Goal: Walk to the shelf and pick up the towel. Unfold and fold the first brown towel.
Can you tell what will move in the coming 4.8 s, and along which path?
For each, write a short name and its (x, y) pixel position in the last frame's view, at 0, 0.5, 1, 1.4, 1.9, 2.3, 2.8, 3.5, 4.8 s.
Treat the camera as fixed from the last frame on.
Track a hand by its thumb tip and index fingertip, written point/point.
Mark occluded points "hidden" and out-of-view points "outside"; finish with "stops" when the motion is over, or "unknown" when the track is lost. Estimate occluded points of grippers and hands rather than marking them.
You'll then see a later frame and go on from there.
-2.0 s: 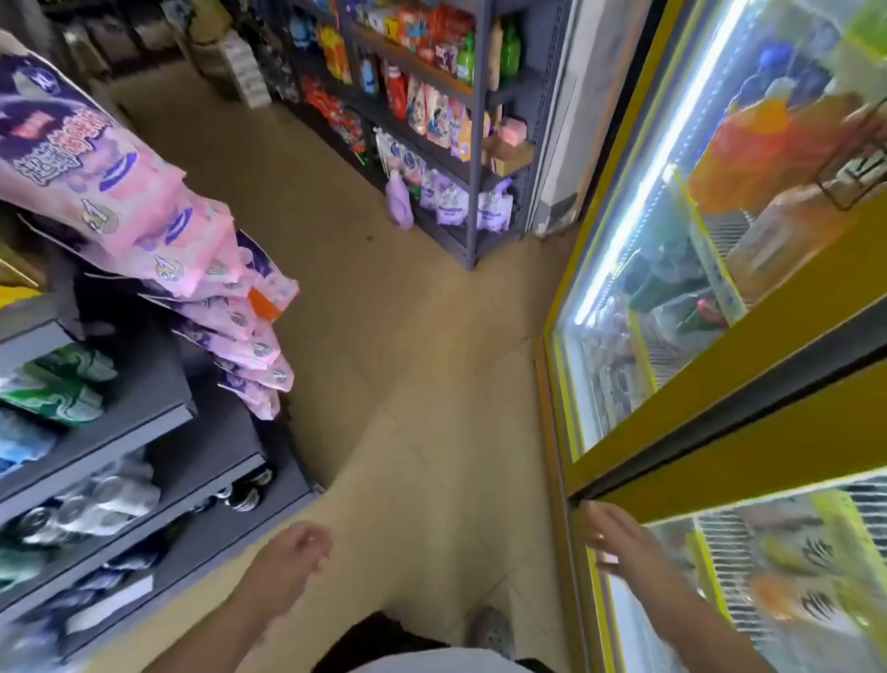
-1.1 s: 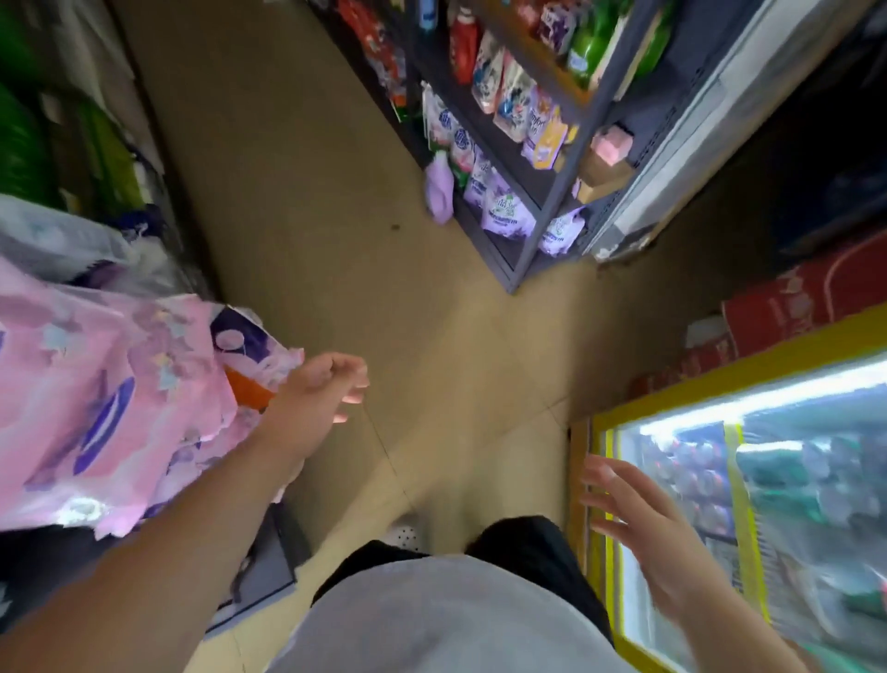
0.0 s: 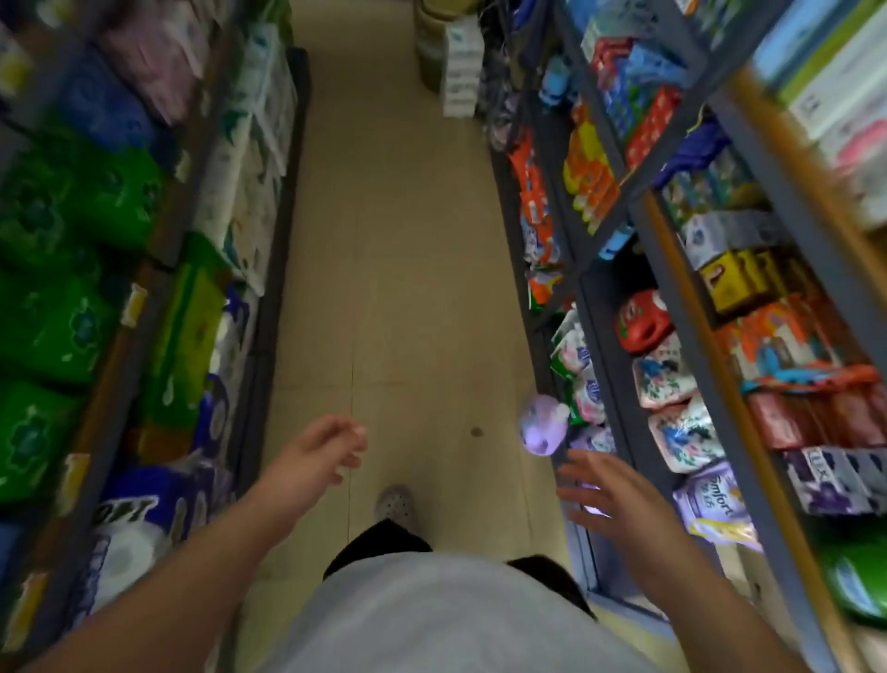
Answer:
left hand: (361, 425)/(366, 434) (353, 178)/(360, 189) (354, 56)/(360, 67) outside outside outside outside outside outside
right hand: (583, 458)/(563, 458) (497, 170)/(496, 199) (470, 21)/(463, 30) outside outside outside outside outside outside

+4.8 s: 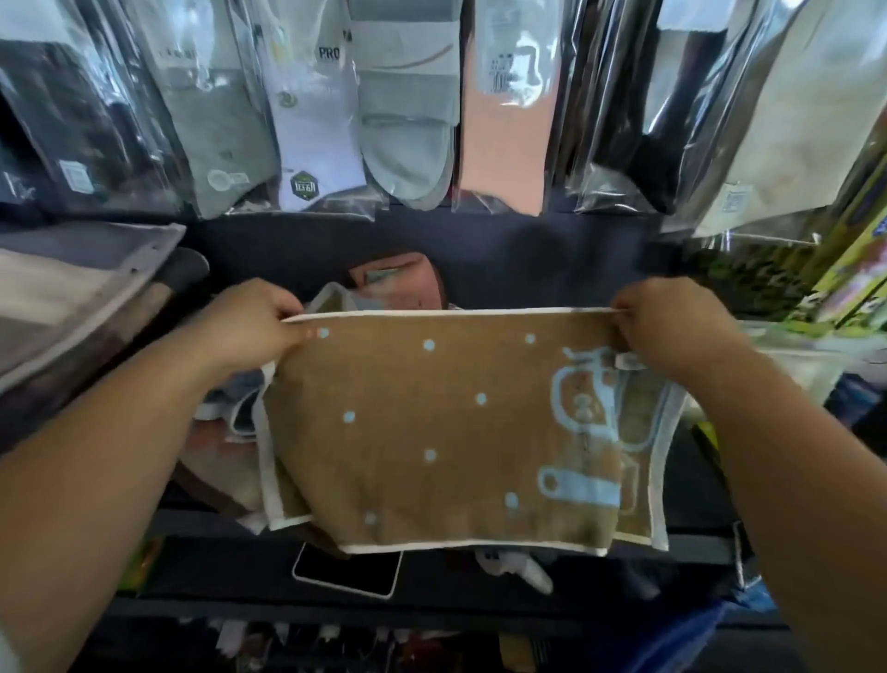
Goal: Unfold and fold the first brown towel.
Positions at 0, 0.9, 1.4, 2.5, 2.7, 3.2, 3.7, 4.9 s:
blue and brown dotted towel: (464, 427) (445, 447) (441, 449) (509, 443) (516, 443) (528, 463) (526, 469) (525, 476)
left hand: (317, 336)/(313, 339) (274, 318)/(281, 333) (275, 421)/(283, 400) (607, 420)/(617, 397) (634, 454)/(629, 417) (537, 426)/(502, 381) (519, 460)/(495, 396) (484, 437)/(478, 423)
right hand: (626, 319)/(618, 331) (510, 444)/(517, 391) (476, 454)/(485, 398) (643, 415)/(621, 428) (618, 421)/(605, 422) (631, 439)/(614, 419) (629, 458)/(619, 433) (549, 482)/(542, 420)

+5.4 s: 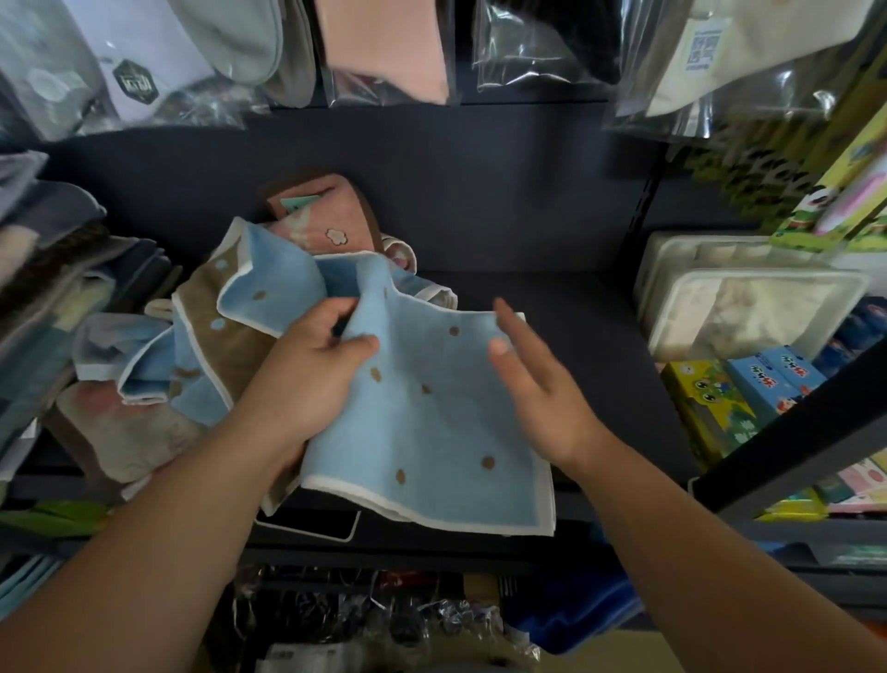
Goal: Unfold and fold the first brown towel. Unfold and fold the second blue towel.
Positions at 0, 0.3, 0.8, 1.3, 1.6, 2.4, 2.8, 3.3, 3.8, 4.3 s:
blue and brown dotted towel: (430, 413) (511, 419) (516, 419) (496, 405) (486, 421) (586, 384) (602, 371) (591, 363) (509, 390) (509, 390)
blue and brown dotted towel: (236, 312) (236, 312) (236, 312) (236, 312) (236, 312) (236, 312) (236, 312) (236, 312) (199, 349) (175, 360)
blue towel with bear patch: (346, 278) (346, 278) (346, 278) (346, 278) (346, 278) (346, 278) (346, 278) (346, 278) (360, 357) (374, 368)
left hand: (373, 333)/(380, 307) (507, 368)/(508, 310) (511, 374)/(512, 376) (509, 389)/(461, 324) (516, 422)/(477, 326) (552, 452)/(544, 412) (559, 455)/(567, 439) (403, 407)/(385, 390) (295, 391)/(272, 362) (244, 335)/(183, 291)
right hand: (488, 338)/(494, 302) (550, 367)/(527, 352) (527, 366)/(501, 369) (520, 404)/(511, 369) (497, 360)/(480, 324) (543, 376)/(545, 328) (542, 363)/(547, 320) (504, 354)/(512, 310) (408, 367)/(432, 352) (410, 348)/(416, 322)

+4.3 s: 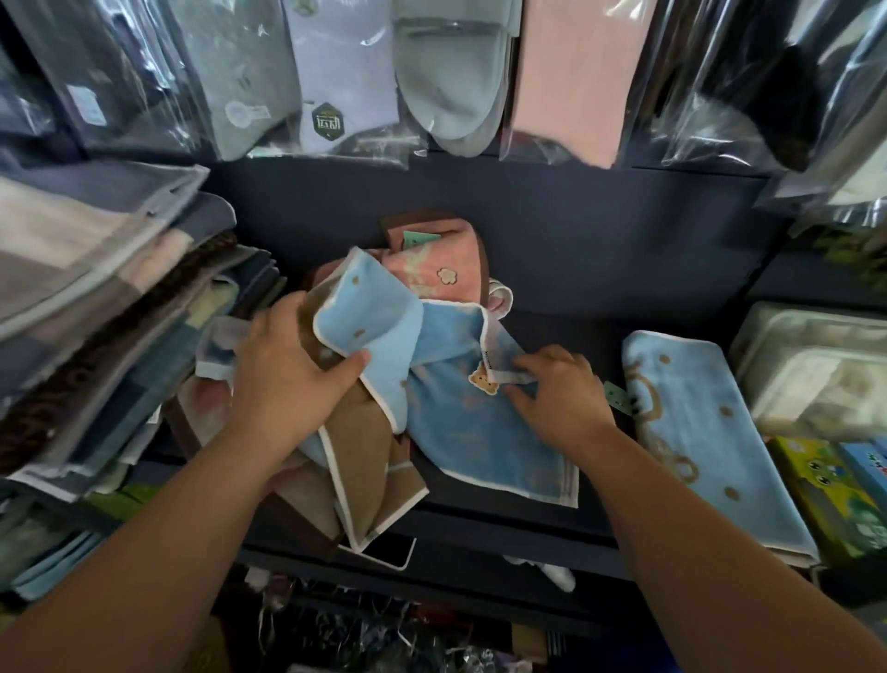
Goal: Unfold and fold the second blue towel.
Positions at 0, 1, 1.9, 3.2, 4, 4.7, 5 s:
blue and brown dotted towel: (360, 382) (291, 387) (406, 375) (532, 425) (486, 444) (485, 422) (481, 424)
blue towel with bear patch: (478, 402) (573, 364) (382, 387) stops
left hand: (371, 356)/(315, 307) (175, 190)/(197, 185) (348, 169)/(356, 147) (307, 207)/(292, 240) (322, 332)/(332, 352) (323, 311)/(322, 323) (277, 361)/(292, 357)
right hand: (509, 387)/(513, 361) (746, 256)/(719, 280) (444, 355)/(440, 360) (695, 296)/(720, 312) (528, 453)/(529, 379) (479, 454)/(486, 377) (452, 447)/(461, 369)

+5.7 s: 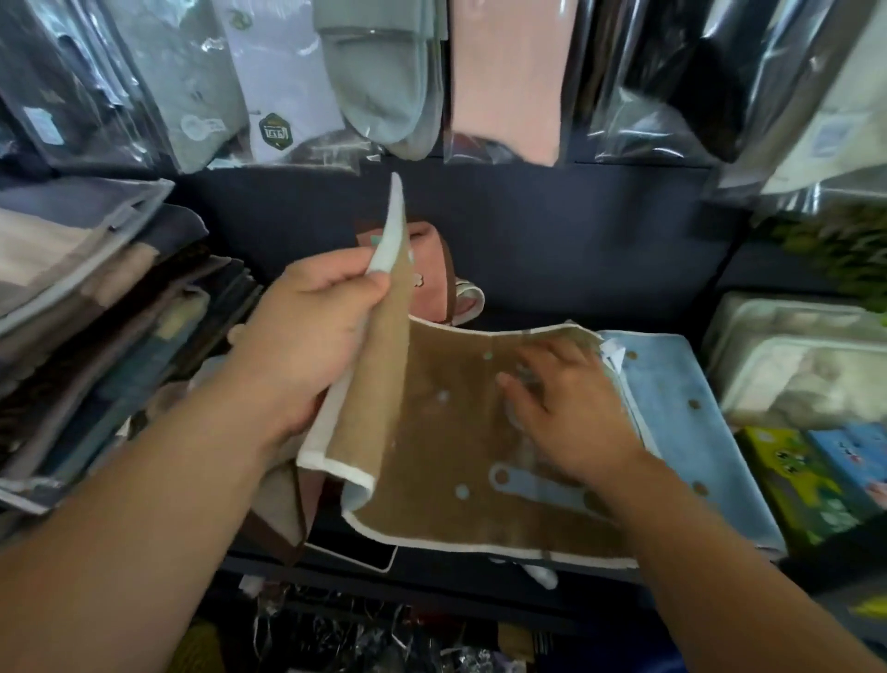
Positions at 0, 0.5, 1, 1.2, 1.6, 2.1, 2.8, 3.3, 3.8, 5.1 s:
blue and brown dotted towel: (464, 437) (524, 451) (535, 438) (534, 439) (528, 438) (545, 446) (558, 449) (544, 452) (503, 440) (576, 447)
left hand: (394, 271)/(421, 262) (540, 348)/(577, 348) (637, 410)/(634, 405) (599, 407)/(609, 380) (473, 390)/(442, 351) (487, 422)/(445, 358) (486, 437)/(448, 368) (467, 436)/(465, 400) (424, 382)/(437, 369) (586, 413)/(574, 366)
right hand: (505, 370)/(512, 354) (582, 397)/(596, 350) (647, 401)/(632, 384) (630, 375)/(632, 371) (621, 378)/(617, 352) (623, 417)/(669, 435) (658, 428)/(679, 427) (528, 458)/(529, 389) (509, 448)/(513, 382) (620, 419)/(624, 404)

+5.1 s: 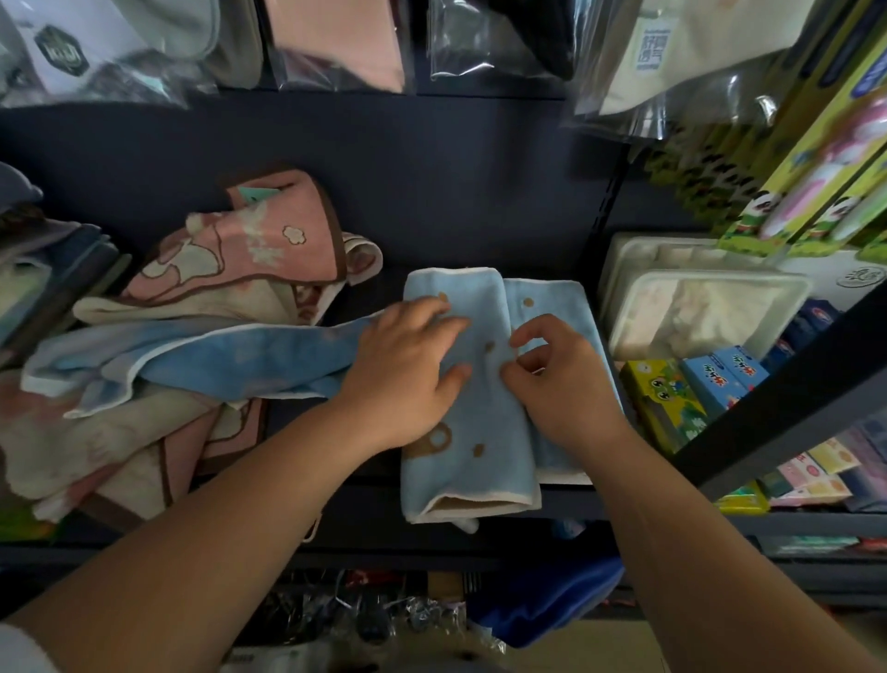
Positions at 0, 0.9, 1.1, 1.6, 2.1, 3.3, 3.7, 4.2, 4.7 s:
blue and brown dotted towel: (466, 395) (471, 394) (470, 398) (473, 408) (446, 399) (531, 356) (564, 358) (552, 361) (552, 361)
blue towel with bear patch: (236, 361) (236, 361) (236, 361) (236, 361) (236, 361) (236, 361) (236, 361) (236, 361) (310, 356)
left hand: (470, 361)/(464, 315) (478, 525)/(459, 361) (466, 435)/(418, 360) (476, 448)/(431, 354) (404, 409)/(422, 358) (495, 263)/(491, 263) (550, 259)/(564, 253) (516, 256)/(527, 244) (279, 395)/(265, 352)
right hand: (508, 364)/(509, 348) (494, 359)/(504, 345) (457, 296)/(469, 246) (441, 336)/(434, 292) (466, 319)/(466, 297) (595, 444)/(584, 407) (585, 442)/(590, 420) (539, 399)/(548, 393) (352, 431)/(362, 382)

